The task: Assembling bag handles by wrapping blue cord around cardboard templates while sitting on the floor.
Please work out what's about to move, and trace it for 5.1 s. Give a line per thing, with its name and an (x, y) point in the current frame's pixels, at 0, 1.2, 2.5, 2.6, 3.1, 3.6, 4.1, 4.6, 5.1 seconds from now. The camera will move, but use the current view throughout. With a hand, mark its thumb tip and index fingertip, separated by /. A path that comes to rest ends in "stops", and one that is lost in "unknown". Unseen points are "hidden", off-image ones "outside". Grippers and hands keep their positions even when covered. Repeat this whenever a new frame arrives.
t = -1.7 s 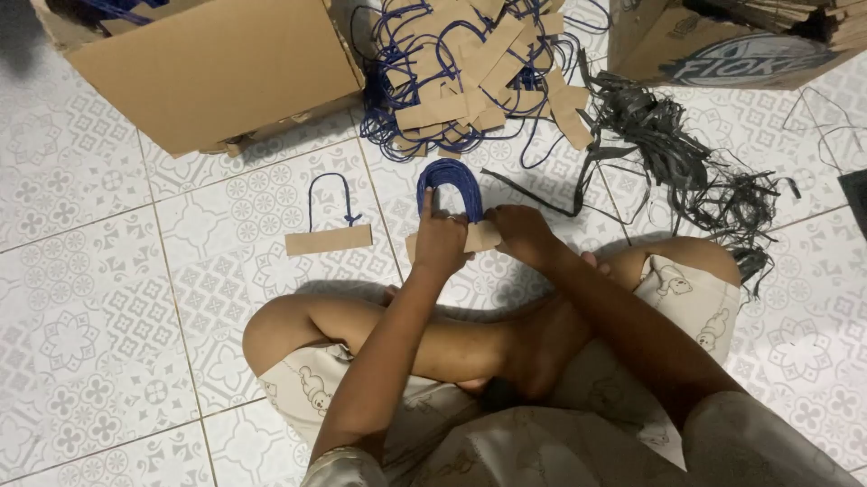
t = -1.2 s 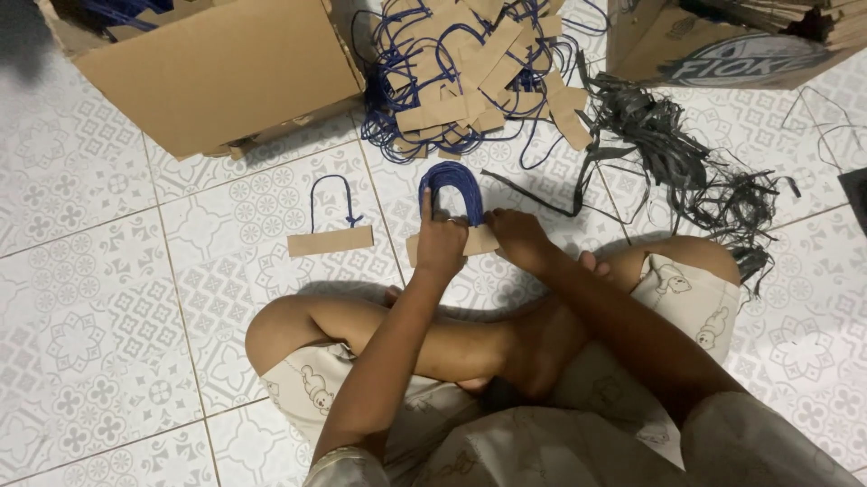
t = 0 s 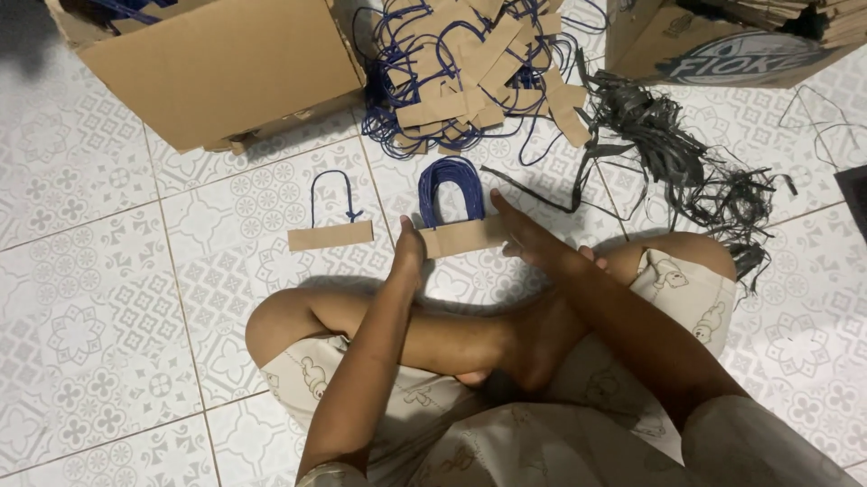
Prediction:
blue cord handle with cardboard strip: (432, 111) (432, 111) (432, 111) (432, 111) (432, 111) (445, 107) (456, 94) (463, 200) (466, 226)
left hand: (401, 212)/(409, 230) (455, 272)/(418, 206) (443, 278)/(418, 219) (441, 270)/(416, 227) (454, 208)/(423, 194) (411, 118)/(390, 109) (420, 105)/(409, 108) (427, 213)/(417, 204) (457, 239)/(457, 217)
right hand: (493, 177)/(493, 210) (488, 255)/(496, 191) (493, 263)/(487, 208) (498, 256)/(491, 216) (510, 189)/(510, 177) (487, 98)/(495, 91) (495, 86)/(497, 82) (519, 191)/(512, 173) (508, 220)/(504, 211)

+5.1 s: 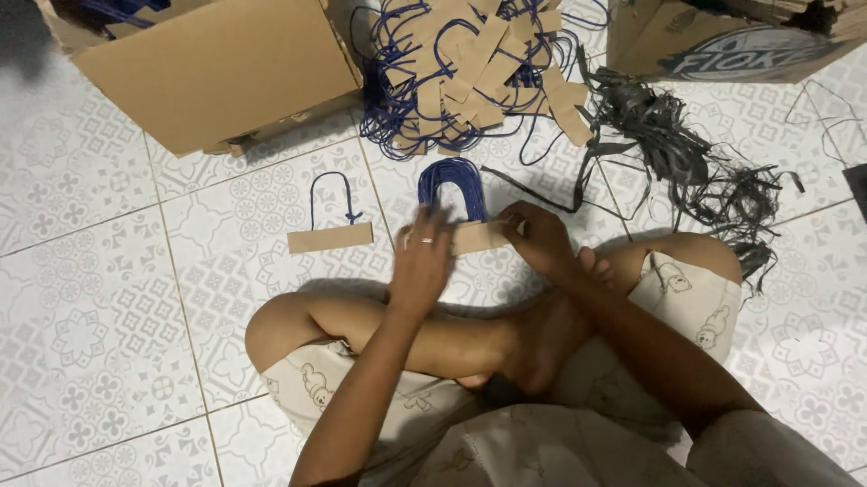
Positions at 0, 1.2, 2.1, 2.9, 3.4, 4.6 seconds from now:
left hand: (454, 248)/(454, 226) (485, 264)/(462, 225) (481, 259)/(460, 221) (481, 256)/(461, 224) (483, 258)/(462, 225) (486, 263)/(466, 215)
right hand: (507, 228)/(503, 218) (492, 254)/(490, 225) (459, 205)/(450, 195) (457, 189)/(439, 173) (460, 175)/(451, 166) (495, 202)/(492, 165)

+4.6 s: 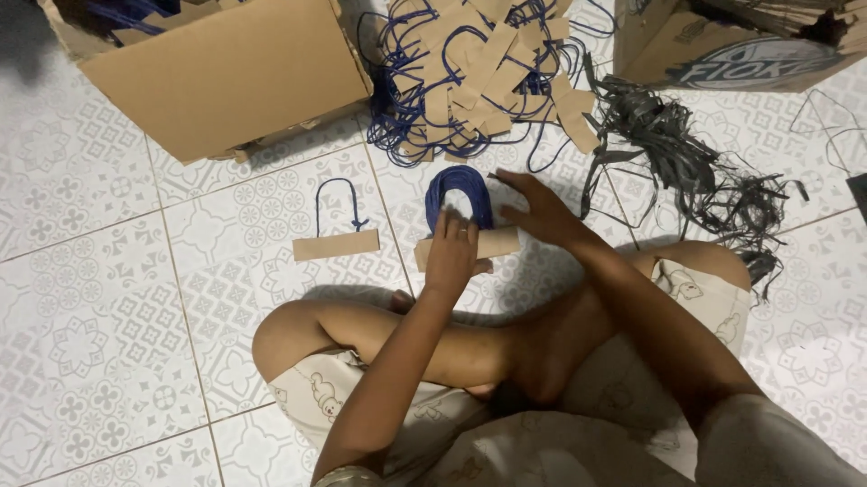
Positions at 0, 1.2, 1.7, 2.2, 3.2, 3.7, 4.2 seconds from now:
blue cord handle with cardboard strip: (488, 62) (488, 62) (491, 64) (494, 52) (471, 223) (468, 239) (470, 238)
left hand: (491, 269)/(471, 222) (407, 187)/(395, 185) (473, 118)/(446, 117) (463, 104)/(450, 96) (438, 224)/(427, 202) (439, 222)/(420, 214) (426, 206)/(426, 215)
right hand: (501, 209)/(498, 172) (533, 159)/(537, 176) (521, 58)/(521, 45) (525, 27)/(529, 8) (543, 221)/(525, 221) (527, 231)/(510, 239) (525, 232)/(507, 241)

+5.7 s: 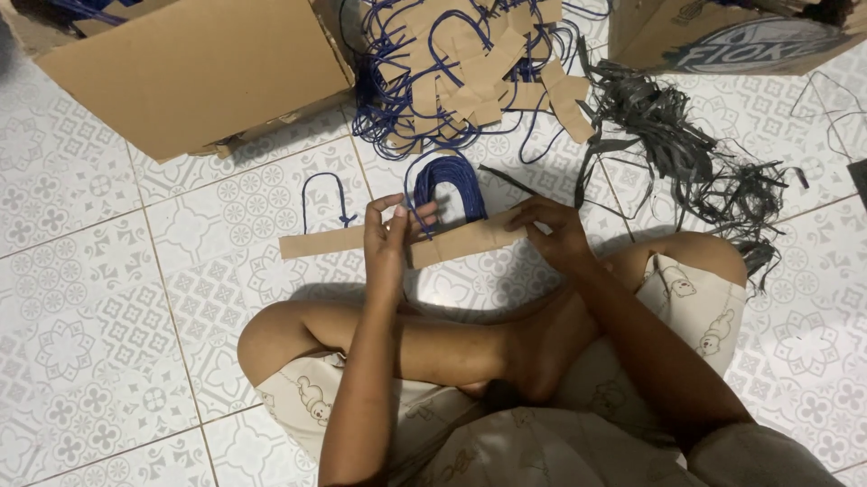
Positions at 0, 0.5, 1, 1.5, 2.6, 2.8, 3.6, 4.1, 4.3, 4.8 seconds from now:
bunch of blue cord handles with cardboard strips: hidden hidden hidden hidden hidden hidden hidden (525, 72) (525, 72) (517, 56)
left hand: (397, 210)/(397, 197) (419, 213)/(414, 210) (415, 212)/(420, 212) (457, 272)/(419, 219) (441, 267)/(439, 224) (447, 265)/(445, 217) (462, 263)/(448, 219) unknown
right hand: (522, 221)/(510, 228) (529, 220)/(513, 231) (528, 221)/(509, 230) (526, 220)/(511, 224) (497, 252)/(496, 218) (498, 250)/(497, 218) (500, 258)/(496, 223) (516, 195)/(516, 179) (514, 138)/(515, 132) (513, 75)/(535, 48)

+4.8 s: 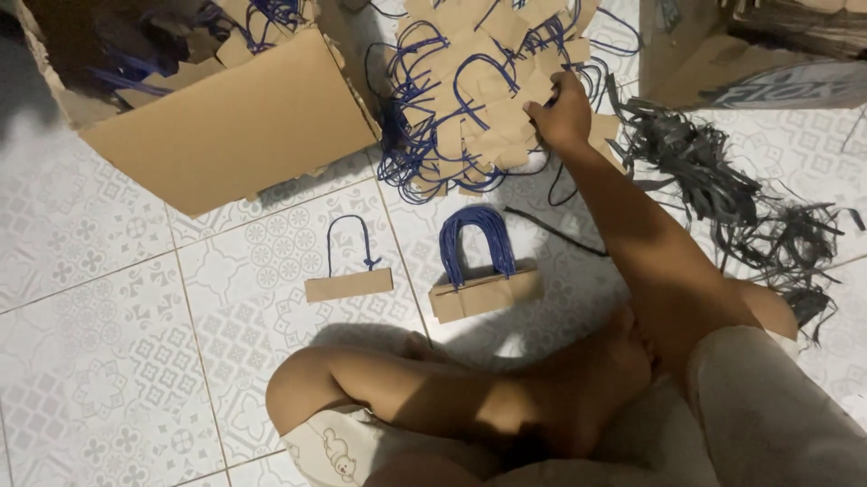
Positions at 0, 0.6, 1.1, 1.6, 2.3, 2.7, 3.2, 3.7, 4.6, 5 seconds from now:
bunch of blue cord handles with cardboard strips: (534, 92) (543, 71) (493, 172) (510, 214) (475, 206) (470, 220) (464, 223) (468, 218) (466, 260) (483, 279)
left hand: (566, 450)/(566, 465) (486, 217)/(467, 179) (467, 220)/(444, 190) (461, 252)/(447, 225) (451, 248)/(438, 228) (431, 240)/(427, 218) (426, 242)/(423, 221) (405, 238)/(419, 210) (388, 266)/(438, 230) (425, 339)/(459, 250)
right hand: (530, 108)/(552, 82) (595, 74)/(598, 66) (556, 169)/(568, 166) (591, 207)/(603, 204) (645, 216)/(646, 221) (544, 275)/(540, 280) (537, 278)/(527, 276) (610, 215)/(632, 196) (481, 285)/(468, 261) (495, 296)/(492, 263)

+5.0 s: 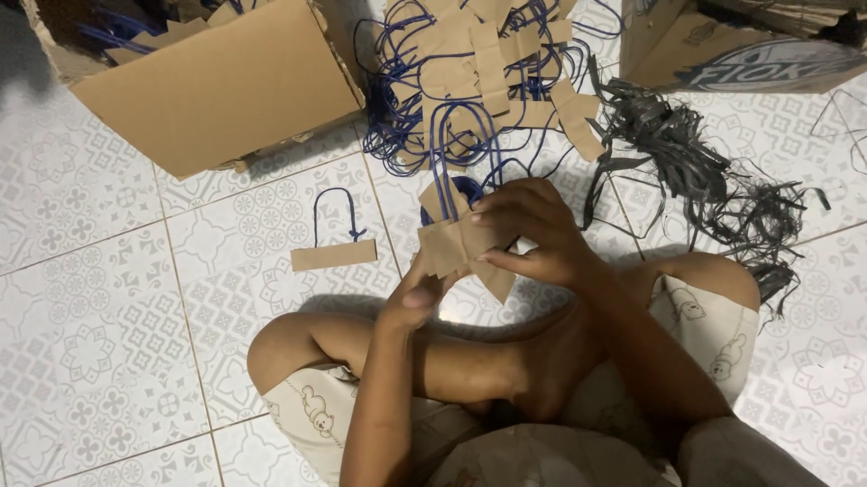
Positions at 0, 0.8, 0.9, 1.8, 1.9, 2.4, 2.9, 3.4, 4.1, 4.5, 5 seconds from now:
bunch of blue cord handles with cardboard strips: (463, 237) (457, 237) (461, 237) (446, 237) (439, 233) (429, 234) (432, 238) (443, 245) (468, 264) stops
left hand: (409, 300)/(444, 220) (464, 267)/(432, 205) (466, 267)/(433, 206) (386, 243)/(378, 197) (372, 244)/(371, 201) (364, 250)/(370, 214) (362, 253)/(377, 223) (371, 259)/(399, 240) (404, 242)/(428, 218) (459, 201)/(448, 182) (455, 196)/(455, 190)
right hand: (476, 256)/(473, 222) (522, 258)/(548, 207) (483, 267)/(496, 227) (521, 220)/(536, 186) (521, 218)/(530, 179) (469, 251)/(497, 180) (469, 262)/(476, 208) (499, 247)/(498, 208) (518, 239)/(518, 227) (516, 249)/(512, 242) (512, 250)/(507, 245)

